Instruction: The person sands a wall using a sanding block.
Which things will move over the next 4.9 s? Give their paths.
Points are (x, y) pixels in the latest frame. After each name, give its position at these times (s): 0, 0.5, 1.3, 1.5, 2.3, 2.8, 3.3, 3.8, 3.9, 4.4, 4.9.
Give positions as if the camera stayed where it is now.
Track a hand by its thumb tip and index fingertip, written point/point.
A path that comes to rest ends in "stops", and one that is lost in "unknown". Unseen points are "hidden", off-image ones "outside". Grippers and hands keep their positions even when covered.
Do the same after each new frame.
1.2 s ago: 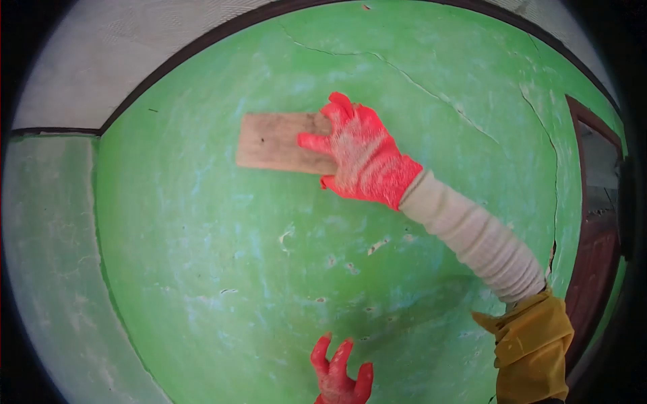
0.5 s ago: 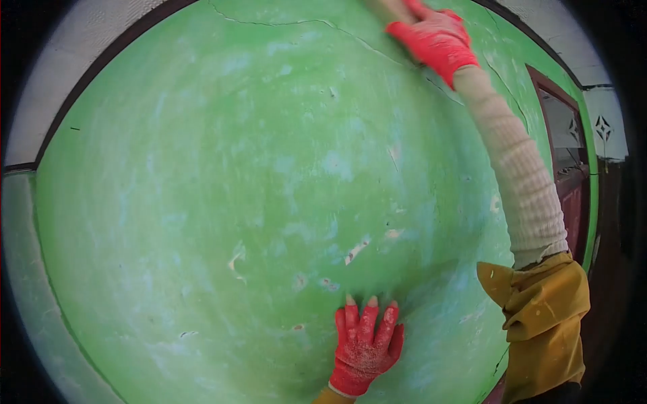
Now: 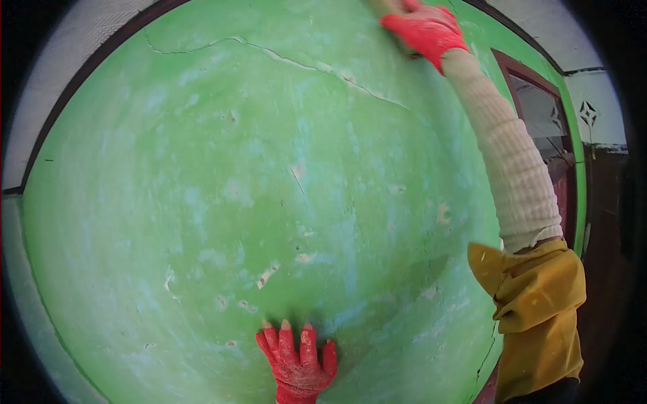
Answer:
wooden sanding block: (396, 18) (472, 52) (512, 278) (523, 192) (520, 262) (493, 60) (422, 10) outside outside (407, 15) (358, 11)
left hand: (323, 345)/(303, 325) (360, 311)/(342, 282) (360, 312)/(348, 286) (358, 309)/(345, 285) (353, 309)/(340, 287) (360, 313)/(347, 290) (356, 315)/(343, 292) (291, 326)/(263, 303) (282, 327)/(255, 302) (290, 330)/(263, 306) (248, 322)/(208, 292)
right hand: (387, 16)/(408, 11) (479, 77)/(486, 49) (500, 314)/(526, 282) (516, 232)/(535, 195) (502, 299)/(529, 265) (491, 70)/(501, 54) (417, 9)/outside (376, 6)/outside (358, 5)/outside (395, 18)/outside (345, 16)/outside

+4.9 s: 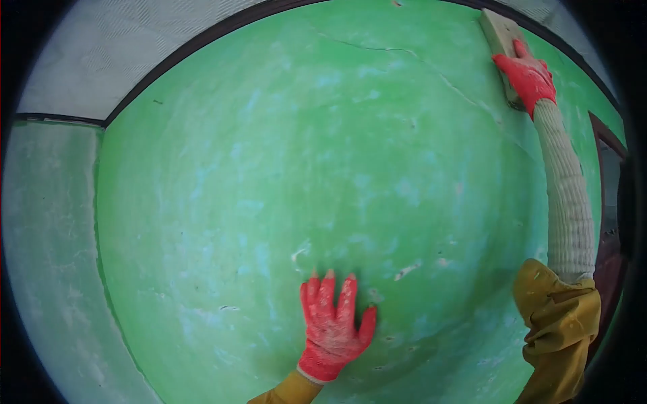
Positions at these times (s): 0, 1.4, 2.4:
wooden sanding block: (508, 56) (179, 227) (209, 286)
left hand: (367, 311)/(348, 281) (342, 321)/(328, 288) (327, 337)/(318, 319)
right hand: (498, 58)/(518, 38) (202, 225)/(180, 212) (228, 268)/(205, 256)

